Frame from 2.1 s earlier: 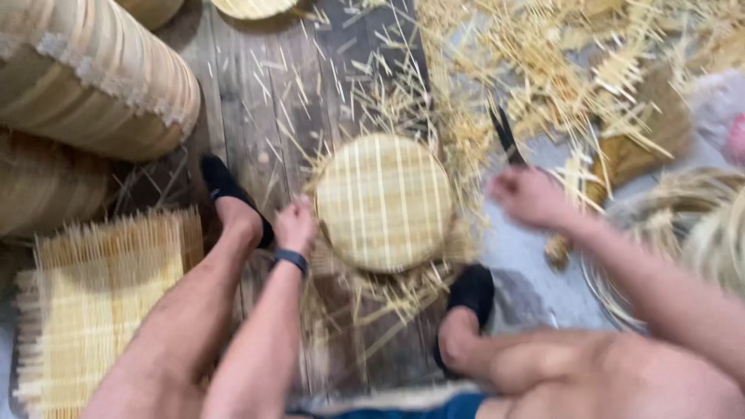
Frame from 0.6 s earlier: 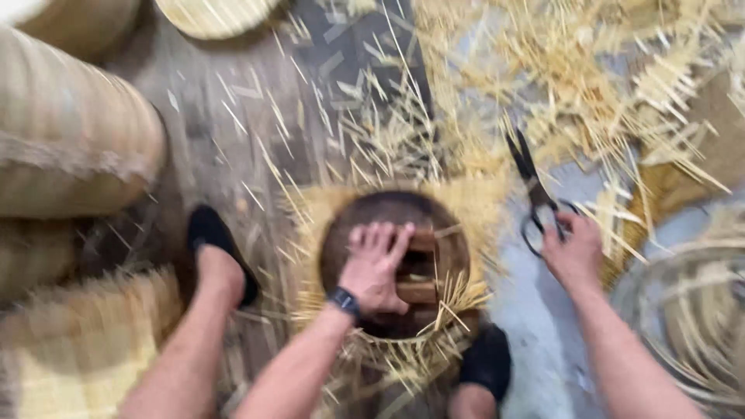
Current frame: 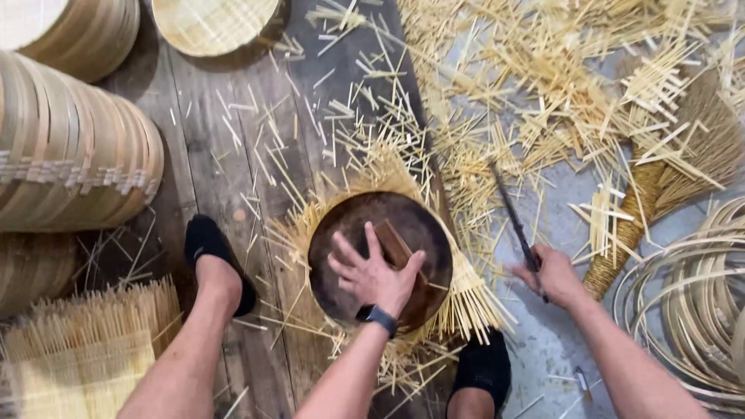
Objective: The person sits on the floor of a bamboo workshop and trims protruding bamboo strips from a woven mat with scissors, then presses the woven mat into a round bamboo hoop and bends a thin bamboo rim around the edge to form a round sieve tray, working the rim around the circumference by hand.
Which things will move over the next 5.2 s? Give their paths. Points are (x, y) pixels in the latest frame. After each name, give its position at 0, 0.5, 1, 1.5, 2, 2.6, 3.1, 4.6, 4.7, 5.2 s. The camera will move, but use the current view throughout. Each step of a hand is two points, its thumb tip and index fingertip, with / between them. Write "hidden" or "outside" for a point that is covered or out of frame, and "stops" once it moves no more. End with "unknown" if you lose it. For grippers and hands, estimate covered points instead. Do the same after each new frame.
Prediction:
black scissors: (520, 236) (468, 221) (484, 221) (463, 223) (452, 216) (434, 217) (437, 224) (479, 225) (487, 226) (467, 217)
round dark wooden mold with two battens: (380, 262) (382, 262) (380, 264) (382, 274) (383, 273) (385, 277) (379, 279) (379, 279) (375, 272) (376, 271)
round woven bamboo tray: (382, 262) (383, 262) (381, 265) (382, 274) (382, 273) (383, 277) (376, 277) (379, 276) (375, 270) (376, 271)
left hand: (421, 258)/(364, 227) (420, 262)/(376, 219) (419, 287)/(395, 228) (410, 305)/(408, 241) (425, 290)/(368, 229) (430, 293)/(394, 234) (425, 283)/(415, 266) (397, 321)/(401, 255) (412, 307)/(386, 246) (415, 312)/(382, 229)
right hand: (509, 282)/(528, 273) (497, 240)/(508, 239) (505, 225)/(522, 220) (491, 223)/(506, 221) (474, 232)/(495, 210) (467, 230)/(478, 208) (471, 238)/(484, 221) (478, 218)/(493, 219) (504, 229)/(516, 236) (486, 234)/(517, 227)

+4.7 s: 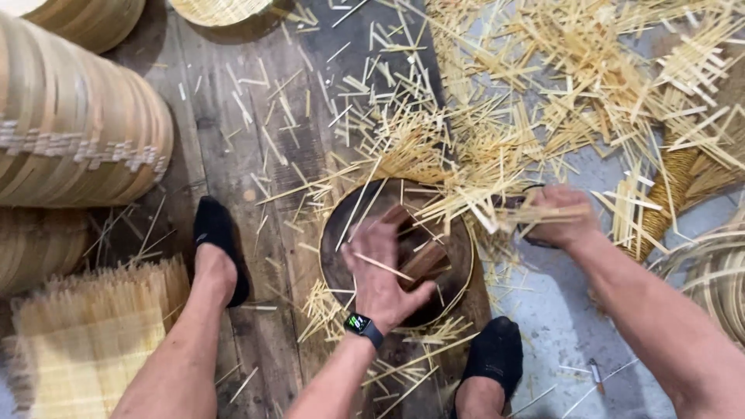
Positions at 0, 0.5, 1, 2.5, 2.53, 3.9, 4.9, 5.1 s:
black scissors: (512, 207) (491, 197) (493, 206) (470, 183) (480, 173) (569, 211) stops
round dark wooden mold with two battens: (396, 253) (395, 252) (394, 263) (384, 271) (384, 270) (393, 268) (396, 271) (400, 264)
round woven bamboo tray: (396, 251) (396, 252) (394, 263) (382, 272) (382, 271) (399, 267) (395, 277) (398, 271)
left hand: (432, 289)/(408, 227) (435, 294)/(403, 208) (434, 259)/(427, 236) (434, 316)/(430, 278) (434, 320)/(434, 274) (417, 189)/(401, 189) (326, 285)/(325, 291) (334, 279)/(332, 288)
right hand: (529, 211)/(542, 218) (510, 215)/(544, 209) (520, 213)/(534, 210) (505, 213)/(518, 210) (510, 209)/(524, 205) (461, 253)/(467, 260) (465, 285)/(470, 287) (470, 274)/(476, 277)

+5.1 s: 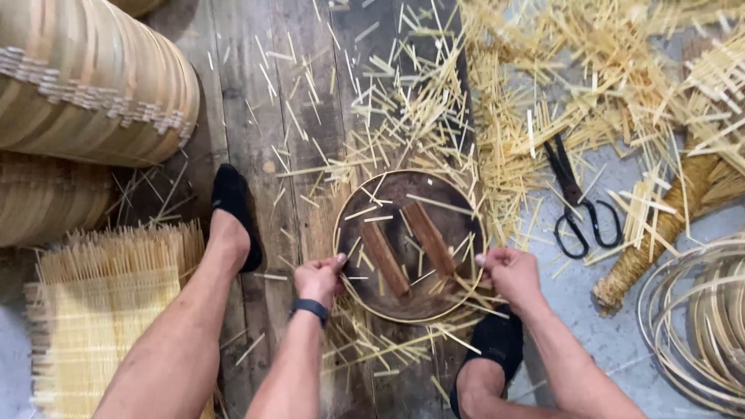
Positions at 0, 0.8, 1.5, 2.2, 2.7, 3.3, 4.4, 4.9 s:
round dark wooden mold with two battens: (409, 246) (411, 216) (463, 227) (494, 288) (445, 205) (419, 205) hidden hidden
round woven bamboo tray: (409, 246) (412, 219) (419, 193) (344, 131) outside stops
square woven bamboo mat: (107, 326) (107, 326) (107, 326) (107, 326) (107, 326) (57, 297) (415, 203) (414, 206)
left hand: (343, 254)/(340, 263) (373, 266)/(346, 260) (383, 201)/(383, 177) (335, 189)/(348, 190) (273, 180)/(255, 158) (230, 181)/(240, 195) (338, 216)/(317, 203) (346, 213)/(323, 200)
right hand: (478, 258)/(482, 262) (455, 226)/(473, 207) (471, 262)/(475, 232) (533, 305)/(521, 276) (496, 230)/(476, 215) (440, 295)/(441, 314) (501, 216)/(501, 203) (713, 233)/outside

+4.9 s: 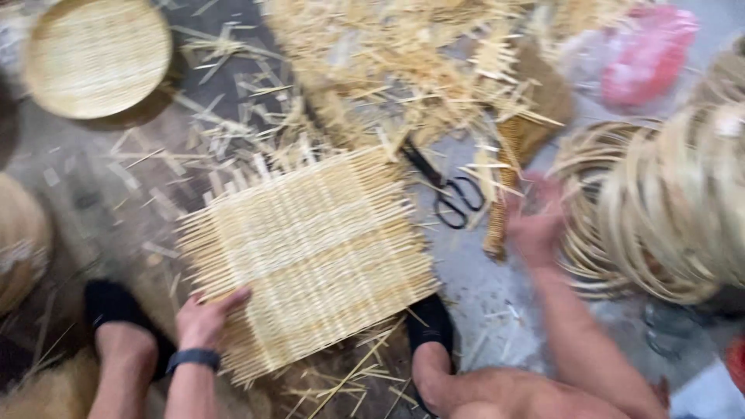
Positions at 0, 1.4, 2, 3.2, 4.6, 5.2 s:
square woven bamboo mat: (309, 258) (298, 249) (298, 249) (298, 249) (298, 233) (296, 234)
thin bamboo hoop: hidden (316, 237) (326, 251) (311, 242) (317, 242) (314, 248)
left hand: (245, 291)/(218, 288) (188, 249)/(211, 259) (215, 260)/(227, 276) (240, 279)/(233, 281) (272, 176)/(269, 164) (266, 177)/(269, 175)
right hand: (507, 194)/(527, 178) (385, 146)/(373, 150) (368, 163)/(373, 184) (372, 210)/(373, 201) (302, 332)/(289, 280) (303, 300)/(291, 270)

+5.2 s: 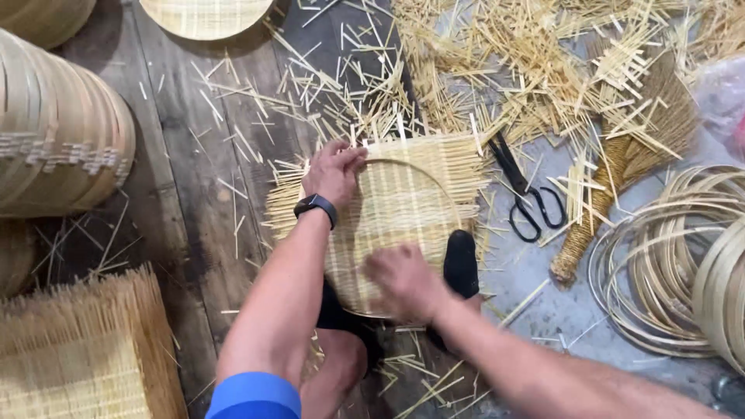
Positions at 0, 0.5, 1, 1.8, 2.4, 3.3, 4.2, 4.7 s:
black scissors: (523, 189) (523, 189) (523, 189) (523, 189) (523, 189) (525, 185) (494, 202) (471, 190)
square woven bamboo mat: (382, 223) (396, 228) (393, 241) (376, 239) (382, 225) (401, 232) stops
left hand: (357, 151)/(359, 148) (379, 146)/(371, 163) (372, 152)/(364, 167) (309, 184)/(318, 199) (309, 214)/(305, 216) (358, 220)/(310, 193) (389, 276)/(409, 209) (436, 246)/(400, 196)
right hand: (371, 290)/(364, 257) (403, 148)/(404, 157) (427, 157)/(421, 165) (342, 171)/(350, 145) (468, 233)/(475, 220) (520, 201)/(517, 201) (498, 220)/(523, 212) (488, 202)/(508, 191)

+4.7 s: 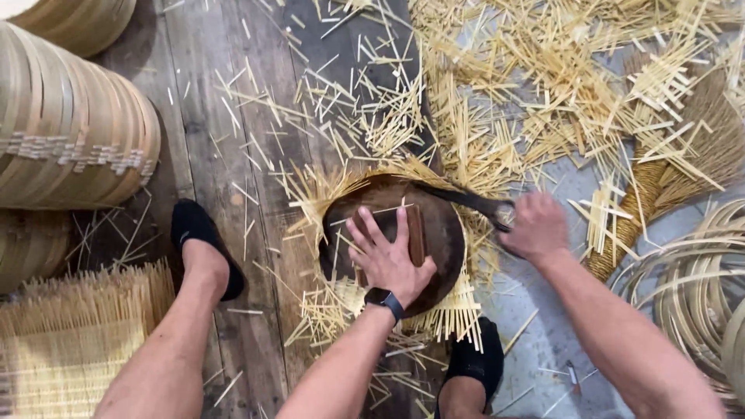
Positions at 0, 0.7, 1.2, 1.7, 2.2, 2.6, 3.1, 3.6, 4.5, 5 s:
black scissors: (480, 205) (484, 205) (474, 209) (442, 198) (459, 208) (475, 213) (517, 204) (506, 286) (489, 216) (497, 219)
round dark wooden mold with two battens: (392, 246) (391, 250) (391, 258) (392, 256) (387, 266) (376, 261) (385, 263) stops
square woven bamboo mat: (392, 246) (390, 251) (388, 258) (390, 256) (384, 263) (374, 259) (383, 261) stops
thin bamboo hoop: (392, 246) (391, 250) (391, 258) (392, 256) (387, 266) (376, 261) (385, 263) stops
left hand: (432, 263)/(399, 209) (405, 297)/(425, 237) (429, 248)/(390, 210) (431, 259)/(417, 229) (434, 277)/(422, 245) (408, 241)/(331, 223) (425, 272)/(381, 224) (421, 262)/(364, 214) (424, 275)/(390, 223) (418, 290)/(393, 220)
right hand: (496, 220)/(518, 210) (509, 219)/(523, 214) (491, 214)/(510, 204) (480, 219)/(493, 201) (490, 220)/(489, 199) (498, 234)/(513, 217) (482, 245)/(483, 264) (504, 314)/(531, 307) (504, 222)/(512, 215) (509, 222)/(523, 215)

